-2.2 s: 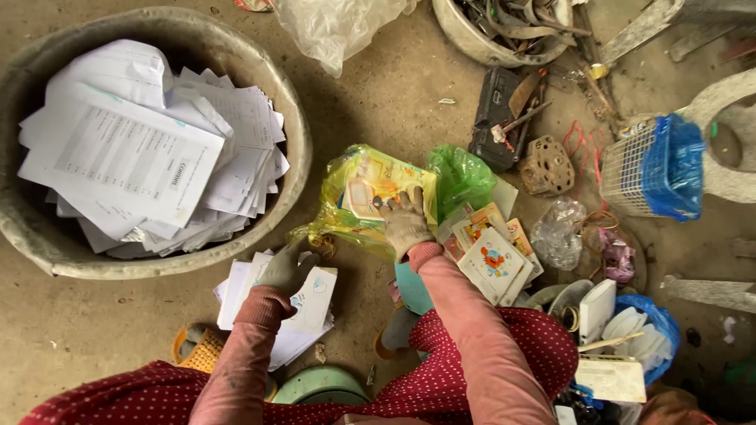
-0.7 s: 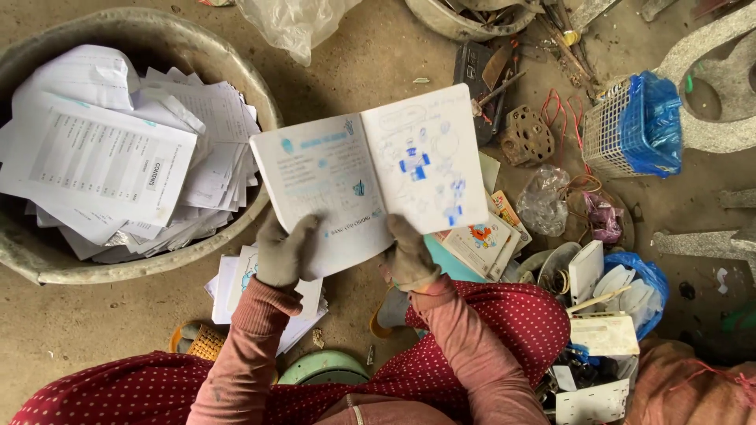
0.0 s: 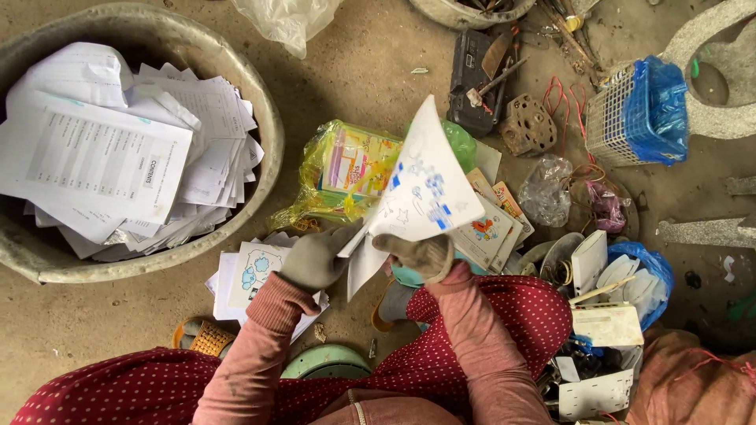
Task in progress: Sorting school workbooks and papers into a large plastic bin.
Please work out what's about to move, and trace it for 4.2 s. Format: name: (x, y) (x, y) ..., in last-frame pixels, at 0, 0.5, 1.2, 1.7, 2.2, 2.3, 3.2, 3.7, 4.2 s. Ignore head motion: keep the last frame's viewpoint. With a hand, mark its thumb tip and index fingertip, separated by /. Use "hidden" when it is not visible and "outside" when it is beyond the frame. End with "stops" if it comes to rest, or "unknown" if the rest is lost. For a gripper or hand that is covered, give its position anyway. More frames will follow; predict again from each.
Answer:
notebook with blue cartoon first page: (354, 240) (189, 180) (269, 279) (237, 273) stops
notebook cover with green cartoon figure: (419, 189) (495, 189) (469, 226) stops
Winnie the Pooh notebook: (360, 162) (360, 162) (360, 162) (360, 170) (321, 202) (335, 210) (334, 225) (317, 215) (319, 205)
white Winnie the Pooh notebook cover: hidden hidden hidden hidden hidden hidden hidden (348, 185) (402, 154)
left hand: (345, 254)/(358, 219) (150, 207)/(153, 198) (245, 262)/(226, 254) (271, 241)/(260, 224) (307, 217)/(291, 194) (311, 214)/(317, 211) (305, 207)/(321, 214) (284, 204)/(302, 205) (283, 204)/(303, 207)
right hand: (384, 236)/(389, 238) (476, 234)/(518, 207) (329, 192)/(333, 165) (355, 199)/(364, 179) (388, 188)/(362, 166) (396, 198)/(378, 177) (391, 223)/(381, 194) (401, 264)/(378, 211) (423, 217)/(400, 192)

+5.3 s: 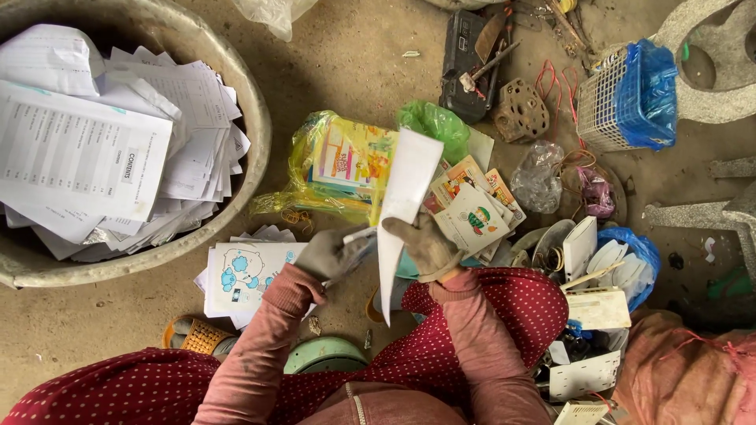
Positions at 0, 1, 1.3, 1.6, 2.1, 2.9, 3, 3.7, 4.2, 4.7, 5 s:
Winnie the Pooh notebook: (358, 240) (251, 270) (246, 284) stops
white Winnie the Pooh notebook cover: (404, 207) (488, 234) stops
notebook with blue cartoon sailor: hidden (337, 283) (338, 292) (355, 281) (363, 203) (382, 235) (374, 228) (344, 214) (339, 211) (370, 231) (330, 231)
notebook cover with orange cartoon figure: hidden hidden hidden hidden hidden hidden hidden (352, 197) (391, 157) (414, 162) (404, 167)
left hand: (360, 243)/(361, 232) (268, 246)/(258, 243) (334, 302)/(320, 298) (351, 304)/(338, 299) (340, 231)/(338, 217) (365, 240)/(374, 227) (355, 228)/(360, 226) (330, 216)/(340, 206) (318, 218)/(328, 206) (388, 249)/(364, 188) (311, 237)/(319, 193)
right hand: (395, 225)/(391, 218) (375, 242)/(374, 221) (358, 257)/(362, 245) (371, 259)/(372, 249) (429, 234)/(391, 199) (388, 235)/(382, 206) (393, 246)/(383, 206) (395, 261)/(376, 199) (435, 223)/(397, 198) (391, 255)/(396, 212) (435, 206)/(421, 184)

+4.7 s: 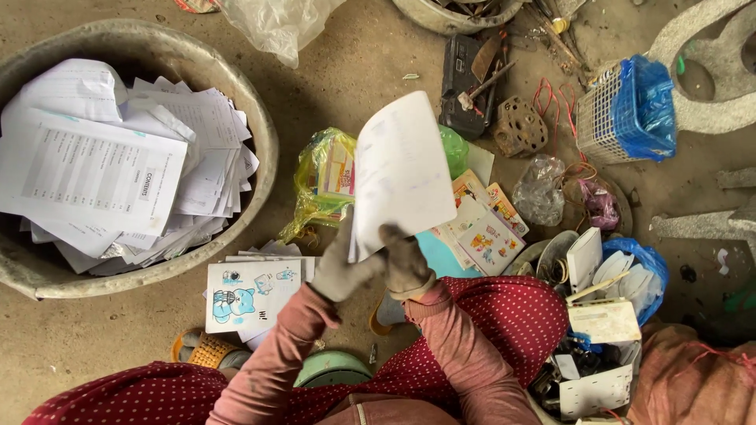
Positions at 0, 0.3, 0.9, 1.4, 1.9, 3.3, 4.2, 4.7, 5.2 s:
notebook with blue cartoon sailor: (354, 236) (323, 240) (270, 283) (261, 297) (261, 297) (261, 297) (261, 297) (261, 297) hidden
notebook cover with orange cartoon figure: (402, 171) (396, 176) (481, 205) (468, 222) stops
Winnie the Pooh notebook: (358, 164) (358, 164) (358, 164) (358, 164) (345, 170) (353, 249) (327, 209) (321, 235) (258, 285)
pink and yellow Winnie the Pooh cover: hidden hidden hidden hidden hidden hidden (395, 164) (407, 169) (513, 171)
left hand: (379, 255)/(355, 198) (309, 247)/(316, 205) (245, 269)/(239, 253) (275, 251)/(266, 234) (280, 246)/(271, 231) (344, 240)/(351, 226) (327, 242)/(286, 178) (302, 233)/(303, 204) (240, 251)/(238, 240)
right hand: (381, 260)/(385, 219) (426, 212)/(412, 192) (439, 222)/(477, 186) (337, 196)/(338, 168) (351, 198)/(353, 176) (377, 242)/(357, 230) (399, 224)/(367, 213) (418, 225)/(420, 188) (497, 197)/(507, 188)

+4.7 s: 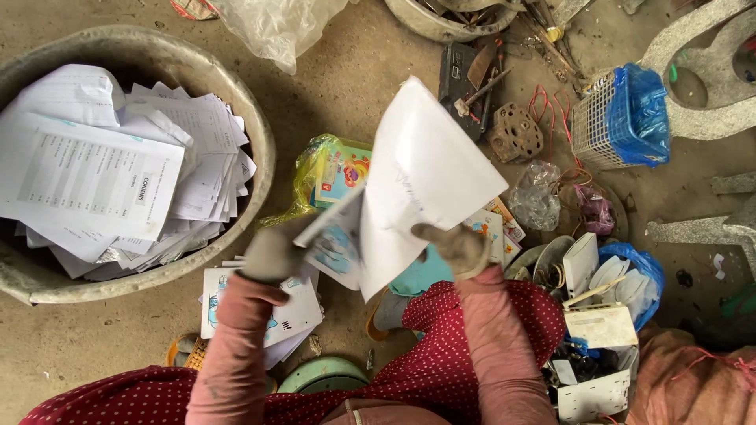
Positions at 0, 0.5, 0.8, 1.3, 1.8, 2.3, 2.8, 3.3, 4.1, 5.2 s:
Winnie the Pooh notebook: (334, 242) (263, 293) (274, 299) (274, 299) (274, 299) (274, 299) (274, 299) (274, 299) (274, 299) hidden
pink and yellow Winnie the Pooh cover: (423, 177) (513, 181) (484, 250) stops
pink bear notebook: (345, 174) (345, 174) (345, 174) (352, 171) (348, 189) (347, 225) (352, 254) (314, 230) (256, 230) (244, 304)
blue cover with pink bear: hidden hidden hidden hidden hidden hidden hidden (382, 178) (417, 157) (455, 244)
yellow school workbook: hidden hidden hidden hidden (356, 170) (356, 170) (356, 170) hidden hidden (360, 190)
left hand: (313, 240)/(313, 211) (244, 258)/(242, 247) (248, 269)/(233, 252) (282, 255)/(272, 237) (289, 247)/(278, 229) (319, 236)/(319, 214) (344, 251)/(355, 251) (315, 241)/(316, 232) (243, 223)/(244, 216) (283, 335)/(260, 278)
right hand: (430, 232)/(432, 196) (496, 206)/(506, 197) (384, 198)/(386, 186) (338, 207)/(350, 177) (356, 210)/(348, 197) (417, 210)/(403, 184) (374, 243)/(365, 217) (399, 220)/(365, 226) (475, 226)/(449, 195) (333, 216)/(340, 177)

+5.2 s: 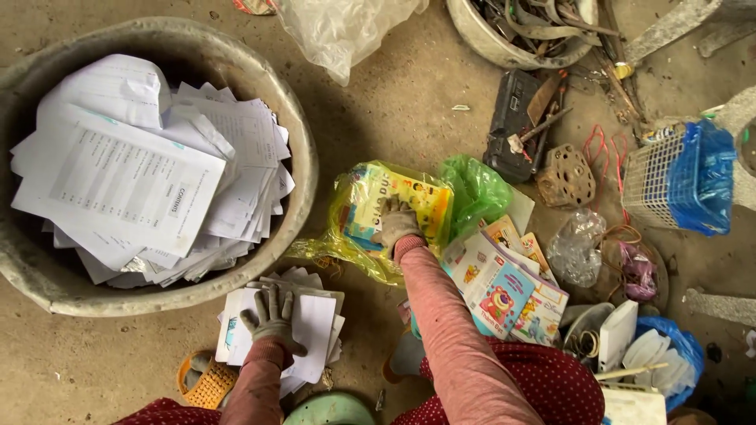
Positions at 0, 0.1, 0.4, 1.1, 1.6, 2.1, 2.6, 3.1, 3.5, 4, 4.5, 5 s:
yellow school workbook: (402, 207) (403, 207) (404, 207) (437, 321) (428, 338) (358, 292) (395, 252) (382, 314) (277, 233) (113, 233) stops
colorful illustrated workbook cover: hidden hidden hidden hidden hidden (420, 265) (500, 217) (409, 258) (549, 184) (509, 291) stops
teal handwriting workbook: hidden hidden hidden (385, 238) (385, 238) (385, 238) (385, 238) (385, 238) (385, 238) (385, 238) (385, 238) (385, 210)
left hand: (308, 358)/(289, 293) (308, 357)/(289, 292) (310, 356)/(292, 291) (352, 319)/(373, 252) (401, 329)/(428, 328) (317, 272)/(324, 295) (327, 273)/(276, 227) (386, 321)/(389, 281) (222, 243)/(230, 238) (250, 252)/(204, 229) (257, 271)/(240, 247) (258, 277)/(244, 250)
right hand: (373, 238)/(385, 196) (376, 238)/(388, 197) (385, 248)/(390, 219) (520, 305)/(509, 259) (446, 295)/(424, 266) (478, 363)/(428, 294) (461, 293)/(433, 275) (461, 324)/(435, 287) (570, 247)/(569, 248) (440, 255)/(455, 228) (381, 249)/(394, 203) (395, 237)/(386, 208)

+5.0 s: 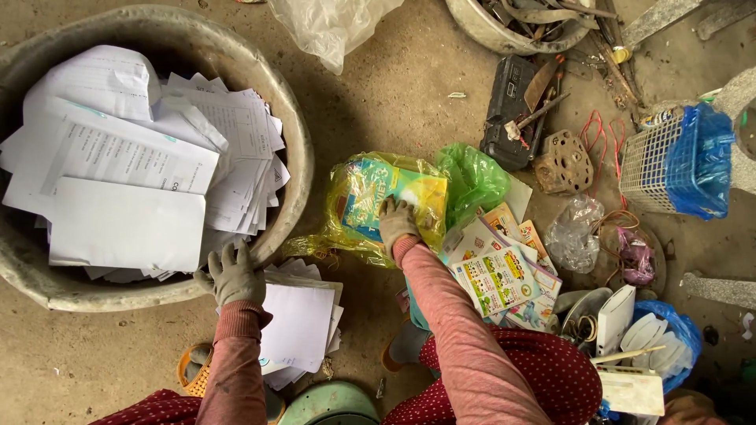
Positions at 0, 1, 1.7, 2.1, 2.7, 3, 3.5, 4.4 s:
teal handwriting workbook: (392, 201) (414, 232) outside outside outside outside hidden outside
left hand: (260, 267)/(245, 240) (269, 256)/(243, 231) (379, 286)/(422, 276) (389, 271)/(399, 272) (353, 263)/(349, 237) (364, 253)/(377, 235) (389, 278)/(406, 249) (378, 265)/(394, 261)
right hand: (395, 228)/(386, 198) (417, 253)/(403, 226) (419, 278)/(413, 238) (434, 307)/(418, 260) (497, 288)/(490, 249) (438, 315)/(442, 308) (493, 303)/(474, 247) (451, 278)/(421, 254)

